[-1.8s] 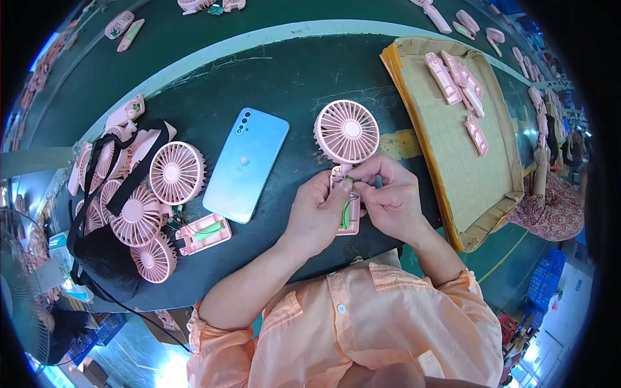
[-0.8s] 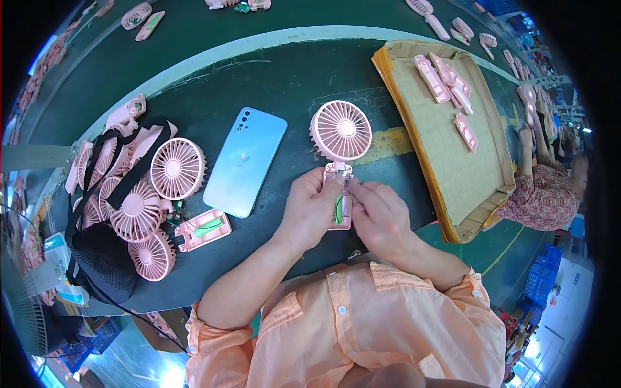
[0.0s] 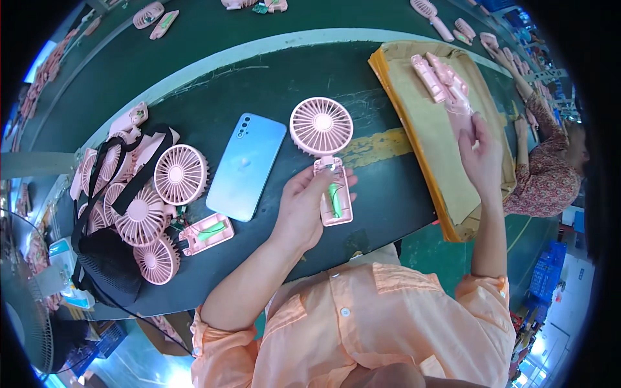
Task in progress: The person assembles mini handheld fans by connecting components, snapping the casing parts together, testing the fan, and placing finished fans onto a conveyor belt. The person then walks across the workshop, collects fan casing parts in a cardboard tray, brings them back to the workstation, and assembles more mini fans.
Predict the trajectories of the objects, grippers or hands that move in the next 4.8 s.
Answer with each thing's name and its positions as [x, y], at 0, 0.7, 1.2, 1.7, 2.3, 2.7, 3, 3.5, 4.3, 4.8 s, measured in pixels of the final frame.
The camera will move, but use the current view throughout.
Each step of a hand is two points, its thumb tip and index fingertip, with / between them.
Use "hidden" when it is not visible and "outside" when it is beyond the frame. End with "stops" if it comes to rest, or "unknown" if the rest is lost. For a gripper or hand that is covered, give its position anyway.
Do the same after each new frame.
pink handheld fan: [326, 152] [330, 154] [336, 157] [336, 153] [358, 146] outside outside [358, 1] stops
pink handheld fan: hidden hidden hidden hidden outside outside outside outside hidden [496, 152]
pink handle cover: [463, 121] [375, 177] [337, 186] [340, 181] [359, 188] outside hidden hidden hidden hidden
left hand: [329, 171]/[340, 166] [343, 183]/[351, 169] [345, 182]/[356, 171] [348, 181]/[353, 174] [365, 195]/[363, 151] [341, 164]/[336, 135] [347, 170]/[344, 147] [335, 167]/[336, 153] [362, 173]/[316, 114] [386, 205]/[394, 201]
right hand: [470, 130]/[467, 121] [378, 197]/[388, 193] [344, 203]/[354, 199] [343, 206]/[352, 197] [360, 181]/[352, 162] [299, 12]/[298, 2] [272, 9]/[279, 3] outside [360, 54]/[398, 7] [435, 114]/[447, 80]

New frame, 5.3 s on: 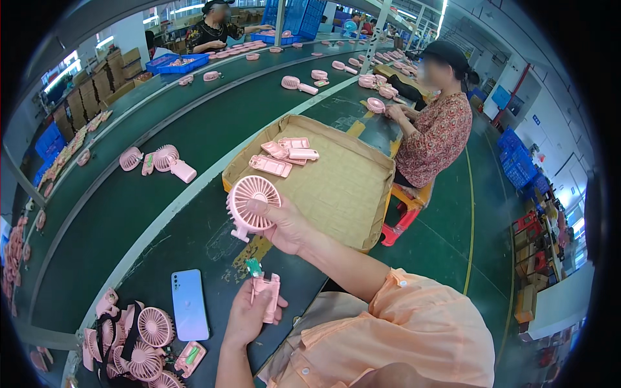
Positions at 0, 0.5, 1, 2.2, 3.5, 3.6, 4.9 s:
pink handheld fan: [255, 223] [237, 278] [222, 281] [207, 289] [223, 285] [221, 286] [225, 271]
left hand: [268, 287]/[271, 284] [215, 281]/[221, 271] [244, 296]/[249, 289] [239, 297]/[237, 282] [247, 298]/[249, 287] [247, 299]/[248, 288] [241, 290]/[248, 281]
right hand: [251, 204]/[245, 191] [254, 289]/[240, 250] [228, 272]/[227, 244] [244, 294]/[250, 295] [256, 289]/[261, 292] [255, 290]/[260, 293] [254, 287]/[253, 287]

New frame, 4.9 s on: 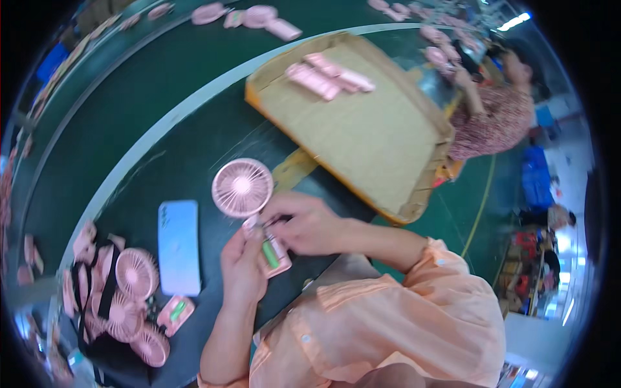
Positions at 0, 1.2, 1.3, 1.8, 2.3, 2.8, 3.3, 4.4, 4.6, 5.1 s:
pink handheld fan: [251, 210] [266, 201] [265, 202] [254, 194] [257, 190] [260, 192] [261, 192] [266, 175] [261, 174] [256, 170]
pink handle cover: hidden [298, 86] [298, 86] [297, 73] [279, 206] [234, 254] [232, 245] [240, 253] [233, 252] [234, 246]
left hand: [258, 229]/[268, 218] [255, 233]/[265, 231] [255, 233]/[266, 231] [237, 229]/[250, 218] [242, 235]/[250, 218] [249, 241]/[254, 223] [251, 232]/[257, 224] [259, 244]/[243, 206] [255, 243]/[237, 205] [252, 237]/[235, 202]
right hand: [276, 230]/[275, 230] [290, 263]/[280, 254] [291, 250]/[283, 245] [315, 88]/[312, 88] [300, 216]/[305, 209] [259, 258]/[263, 250] [254, 259]/[259, 249] [251, 235]/[237, 218] [244, 233]/[230, 216] [240, 229]/[227, 213]

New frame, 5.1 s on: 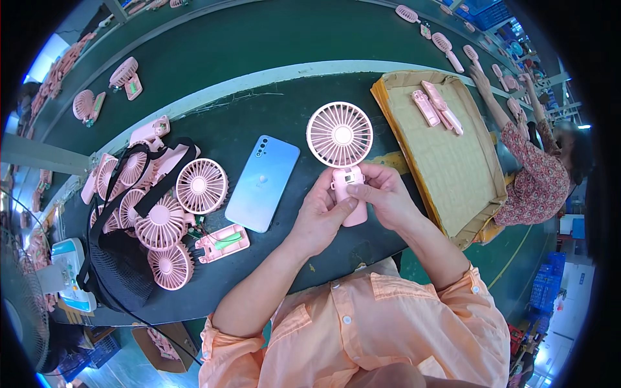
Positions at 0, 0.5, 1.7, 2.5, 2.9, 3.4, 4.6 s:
pink handheld fan: [344, 159] [342, 48] [369, 36] stops
pink handheld fan: [127, 77] [127, 77] [96, 84] [288, 131] [358, 172] [386, 156] [391, 179]
pink handle cover: [350, 195] [354, 64] hidden hidden hidden hidden hidden
left hand: [355, 200]/[349, 167] [355, 204]/[339, 158] [347, 219]/[343, 214] [300, 156]/[339, 162] [346, 182]/[356, 184] [351, 176]/[350, 170] [324, 164]/[339, 167]
right hand: [350, 188]/[341, 172] [341, 65]/[340, 55] [174, 78]/[164, 83] [333, 184]/[327, 182] [380, 153]/[389, 142] [362, 166]/[374, 146] [408, 196]/[388, 137]

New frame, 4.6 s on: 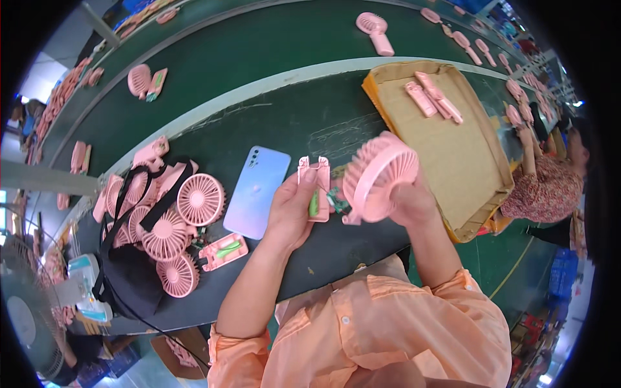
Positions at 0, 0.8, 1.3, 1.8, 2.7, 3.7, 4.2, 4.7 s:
pink handheld fan: [361, 182] [357, 184] [344, 183] [343, 187] [344, 185] [342, 187] stops
left hand: [311, 170]/[328, 171] [349, 200]/[356, 208] [342, 203]/[348, 203] [344, 206]/[353, 198] [344, 210]/[356, 200] [344, 206]/[351, 207] [335, 199]/[348, 201] [338, 202]/[349, 206]
right hand: [391, 195]/[370, 136] [363, 160]/[357, 143] [364, 219]/[374, 222] [356, 206]/[357, 212] [358, 209]/[361, 213] [352, 209]/[355, 216] [359, 205]/[365, 208] [359, 217]/[358, 211]

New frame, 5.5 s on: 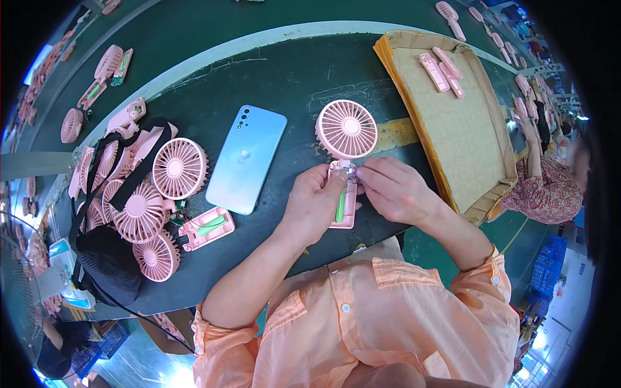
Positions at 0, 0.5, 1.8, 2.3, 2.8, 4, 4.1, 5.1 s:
pink handheld fan: [345, 156] [345, 156] [345, 156] [347, 155] [329, 143] stops
pink handle cover: [434, 73] [434, 73] [434, 73] [434, 73] [437, 65] [367, 155] [367, 155] [345, 177]
left hand: [343, 170]/[356, 176] [343, 170]/[353, 178] [344, 172]/[351, 175] [345, 174]/[353, 175] [331, 159]/[344, 156] [333, 165]/[342, 163] [333, 164]/[343, 162] [347, 175]/[355, 161]
right hand: [371, 187]/[369, 180] [368, 189]/[367, 183] [370, 204]/[364, 202] [374, 211]/[368, 199] [447, 82]/[439, 70] [362, 200]/[361, 195] [366, 194]/[366, 190] [345, 199]/[354, 191]

